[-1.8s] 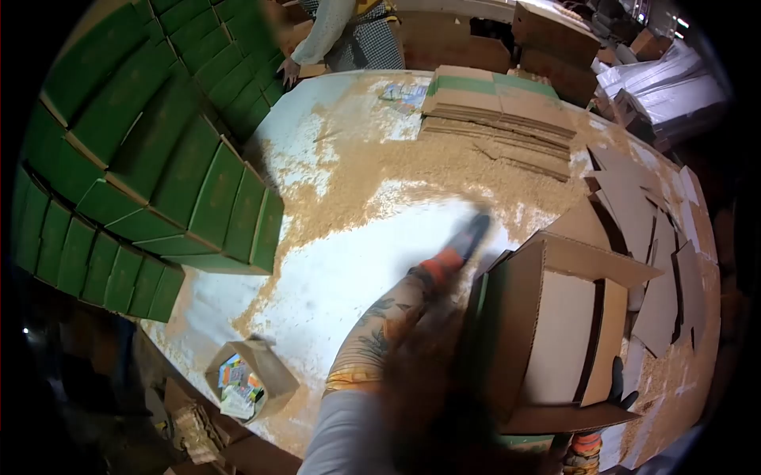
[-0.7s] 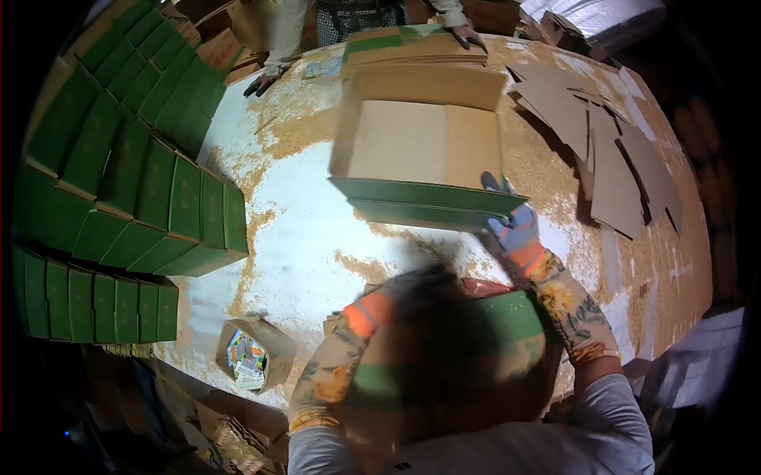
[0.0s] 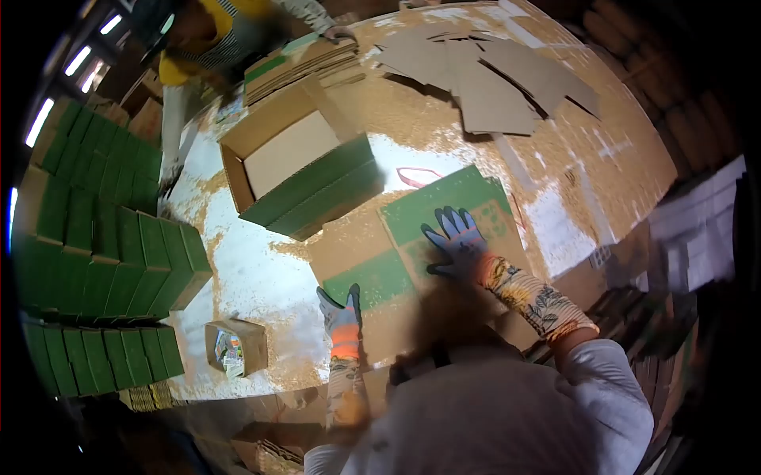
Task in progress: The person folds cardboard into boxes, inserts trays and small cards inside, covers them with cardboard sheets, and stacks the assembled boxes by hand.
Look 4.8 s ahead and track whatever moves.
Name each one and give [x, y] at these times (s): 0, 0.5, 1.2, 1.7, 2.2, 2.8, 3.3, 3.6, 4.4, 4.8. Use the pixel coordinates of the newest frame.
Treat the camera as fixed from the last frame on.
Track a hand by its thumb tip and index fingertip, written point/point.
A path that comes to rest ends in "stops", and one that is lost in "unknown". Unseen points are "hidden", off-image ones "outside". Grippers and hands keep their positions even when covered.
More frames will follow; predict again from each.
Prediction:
green cardboard box: [410, 261] [435, 285] [459, 253] [437, 292] [456, 311] [448, 253] [435, 256] [434, 260] [422, 253] [397, 311]
white foam tray with husks: hidden hidden hidden hidden hidden hidden [596, 197] [540, 170] [557, 126] [447, 241]
left hand: [355, 289]/[317, 290] [415, 352]/[397, 296] [351, 244]/[356, 218] [379, 280]/[384, 262] [404, 303]/[308, 268] [398, 331]/[375, 312] [367, 280]/[337, 237] [366, 274]/[332, 232] [360, 280]/[333, 249] [335, 259]/[324, 244]
right hand: [432, 270]/[428, 226] [468, 333]/[453, 305] [466, 239]/[449, 194] [518, 330]/[499, 321] [469, 229]/[460, 174] [515, 295]/[513, 232] [524, 181]/[529, 162] [567, 179]/[579, 159] [599, 104]/[568, 102] [475, 203]/[414, 166]

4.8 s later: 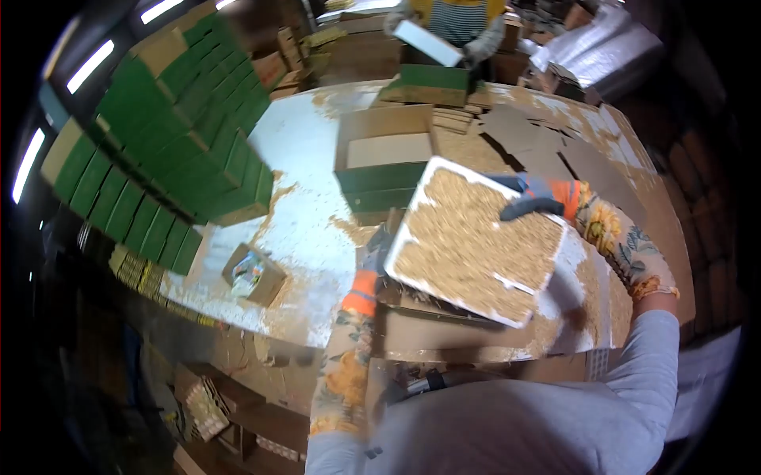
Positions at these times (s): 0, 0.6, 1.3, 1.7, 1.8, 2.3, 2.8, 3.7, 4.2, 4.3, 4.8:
green cardboard box: [410, 299] [450, 278] [467, 273] [467, 273] [467, 273] [467, 273] [467, 273] [467, 273] [482, 272] [491, 250] [440, 111]
white foam tray with husks: [476, 241] [450, 281] [462, 281] [462, 281] [462, 281] [462, 281] [462, 281] hidden hidden hidden hidden
brown cardboard sheet: [555, 192] [555, 192] [555, 192] [542, 193] [531, 202] [561, 184] [541, 141] [479, 278] [479, 278] [479, 278] [425, 115]
small colorful card: hidden hidden hidden hidden hidden [328, 270] [376, 232] [525, 299] hidden hidden hidden
small brown box of cards: [253, 274] [253, 274] [318, 284] [350, 271] [374, 268] [316, 281] stops
left hand: [387, 236]/[384, 225] [283, 268]/[263, 254] [323, 285]/[311, 277] [334, 243]/[334, 238] [385, 234]/[392, 224] [331, 278]/[321, 275] [379, 231]/[360, 202] [401, 246]/[407, 227] [452, 268]/[440, 245] [456, 239]/[450, 221] [325, 166]/[346, 161]
right hand: [503, 218]/[475, 187] [475, 259]/[477, 241] [519, 201]/[522, 190] [533, 219]/[539, 195] [528, 232]/[531, 215] [588, 199]/[583, 190] [562, 211]/[563, 195] [559, 265]/[550, 248] [518, 281]/[514, 271] [540, 268]/[529, 260] [493, 127]/[486, 124]

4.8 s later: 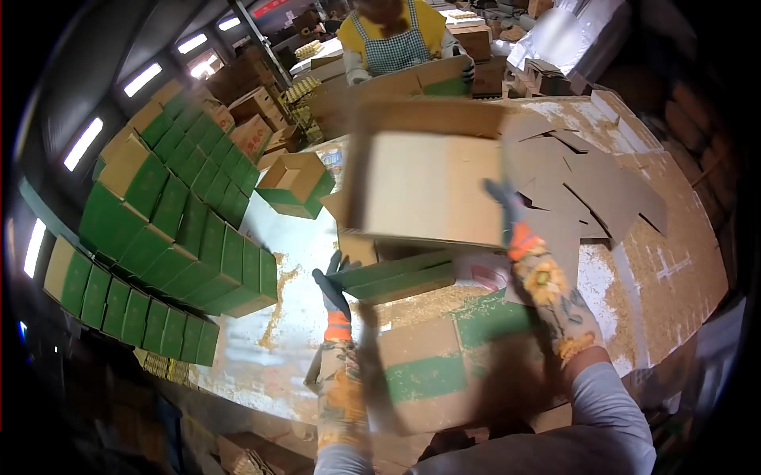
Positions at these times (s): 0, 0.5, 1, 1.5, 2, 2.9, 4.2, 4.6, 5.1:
green cardboard box: [426, 178] [389, 205] [383, 215] [369, 216] stops
green cardboard box: [458, 362] [458, 362] [458, 362] [468, 364] [486, 342] [462, 344] [456, 352] [452, 346] [463, 377]
white foam tray with husks: hidden hidden hidden [656, 308] [656, 308] [656, 308] [645, 306] [644, 333] [481, 303]
brown cardboard sheet: [410, 184] [362, 196] stops
left hand: [314, 271]/[337, 253] [310, 262]/[335, 253] [320, 264]/[326, 251] [403, 375]/[389, 345] [403, 381]/[424, 352] [424, 373]/[372, 323] [410, 338]/[403, 320] [386, 337]/[377, 315] [407, 339]/[393, 319]
right hand: [490, 182]/[482, 175] [437, 206]/[445, 186] [458, 197]/[454, 179] [485, 421]/[470, 402] [500, 364]/[498, 335] [499, 377]/[497, 333] [668, 333]/[682, 343] [656, 363]/[650, 354] [560, 351]/[557, 321]

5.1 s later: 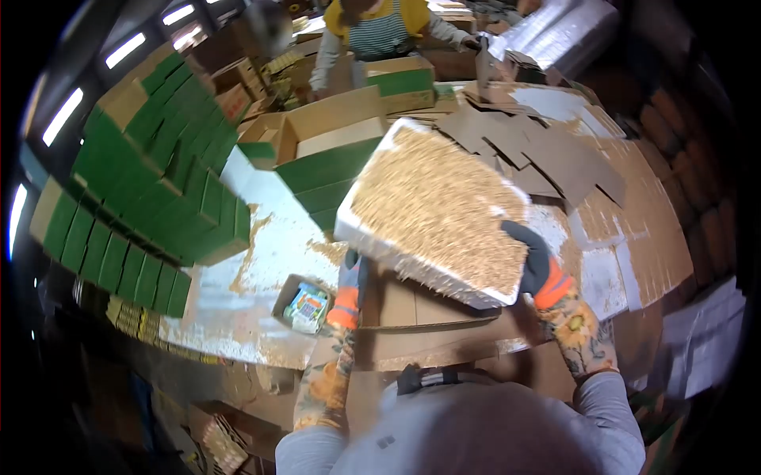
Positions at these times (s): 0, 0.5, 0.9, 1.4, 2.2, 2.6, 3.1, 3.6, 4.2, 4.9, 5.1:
green cardboard box: [422, 303] [437, 319] [433, 278] [425, 280] [425, 280] [421, 288] [427, 276] [444, 265] [346, 107] [326, 125] [326, 125]
green cardboard box: [440, 344] [440, 344] [440, 344] [440, 344] [440, 344] [440, 344] [440, 344] [440, 344] [440, 344] [443, 292] [460, 298]
white foam tray with husks: [434, 214] [422, 264] [427, 278] [425, 285] [451, 263] [451, 263] hidden hidden hidden hidden hidden
brown cardboard sheet: [490, 190] [490, 190] [490, 190] [490, 190] [473, 197] [441, 238] [442, 266] [442, 266] [335, 85] [320, 102] [320, 102]
small colorful card: hidden hidden [301, 304] [311, 299] [437, 306] [437, 306] hidden hidden hidden hidden hidden
left hand: [369, 253]/[357, 240] [356, 257]/[358, 249] [362, 255]/[362, 247] [309, 309]/[302, 302] [441, 280]/[420, 235] [371, 283]/[369, 269] [357, 292]/[366, 277] [412, 274]/[397, 255] [287, 176]/[296, 167] [418, 327]/[414, 287] [406, 337]/[418, 300]
right hand: [506, 252]/[501, 227] [478, 242]/[463, 240] [458, 264]/[461, 244] [444, 288]/[445, 279] [495, 199]/[499, 196] [469, 259]/[445, 248] [495, 227]/[490, 208] [491, 258]/[484, 252] [397, 100]/[403, 99] [471, 344]/[459, 325] [482, 315]/[476, 293]

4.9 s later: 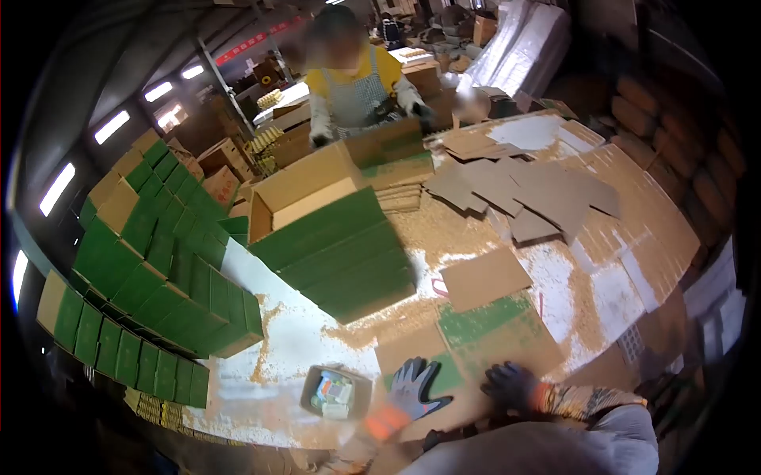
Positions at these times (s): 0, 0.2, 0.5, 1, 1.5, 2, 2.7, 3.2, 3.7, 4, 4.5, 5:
green cardboard box: [464, 356] [486, 367] [462, 345] [468, 357] [455, 371] [464, 326] [465, 329] [451, 329] [445, 372] [458, 337] [461, 330] [461, 330]
white foam tray with husks: hidden hidden hidden hidden hidden hidden [586, 276] [587, 263] [466, 340] [448, 359] [453, 344] [467, 329]
brown cardboard sheet: [485, 278] [485, 278] [485, 278] [485, 278] [485, 278] [485, 278] [485, 278] [485, 278] hidden hidden hidden [472, 265]
left hand: [446, 399]/[435, 363] [437, 416]/[442, 379] [393, 336]/[392, 314] [437, 376]/[436, 361] [393, 356]/[367, 337] [404, 366]/[400, 357] [402, 338]/[407, 336] [397, 337]/[384, 315] [381, 328]/[381, 318] [396, 317]/[394, 311] [339, 375]/[324, 369] [322, 384]/[314, 382]
right hand: [499, 400]/[485, 386] [505, 379]/[496, 360] [480, 360]/[478, 327] [502, 386]/[477, 357] [494, 377]/[495, 334] [518, 359]/[518, 321] [592, 274]/[598, 261] [595, 252]/[586, 237] [482, 296]/[451, 272] [461, 323]/[445, 308] [490, 348]/[494, 337] [497, 269]/[496, 248]

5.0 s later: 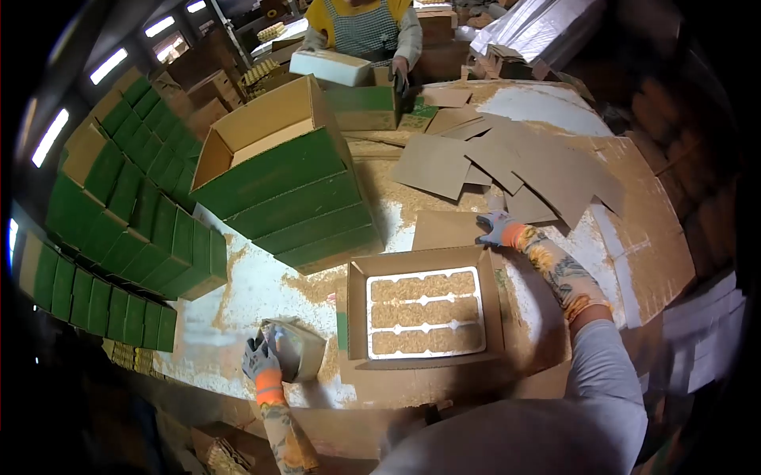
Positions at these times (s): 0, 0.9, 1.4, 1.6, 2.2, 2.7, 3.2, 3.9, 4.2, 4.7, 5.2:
green cardboard box: [422, 309] [420, 317] [419, 319] [423, 314] [432, 305] [451, 62] [254, 130] stops
brown cardboard sheet: [452, 229] [489, 201] [428, 312] [434, 305] [434, 305] [473, 35] hidden hidden hidden hidden hidden
small colorful card: [269, 342] [408, 327] hidden hidden hidden hidden hidden hidden hidden hidden hidden
left hand: [270, 343]/[264, 338] [360, 334]/[357, 314] [343, 340]/[332, 318] [336, 337]/[336, 319] [396, 332]/[380, 304] [212, 198]/[178, 187] [197, 235]/[192, 217] [240, 328]/[259, 336] [213, 360]/[244, 386] [236, 364]/[255, 346] [277, 383]/[241, 358]
right hand: [477, 242]/[480, 217] [508, 202]/[519, 189] [463, 350]/[458, 344] [460, 309]/[451, 288] [476, 302]/[474, 283] [462, 185]/[446, 170] [344, 102]/[357, 84] [465, 308]/[463, 301] [453, 312]/[452, 303] [460, 320]/[455, 313] [445, 360]/[449, 324]

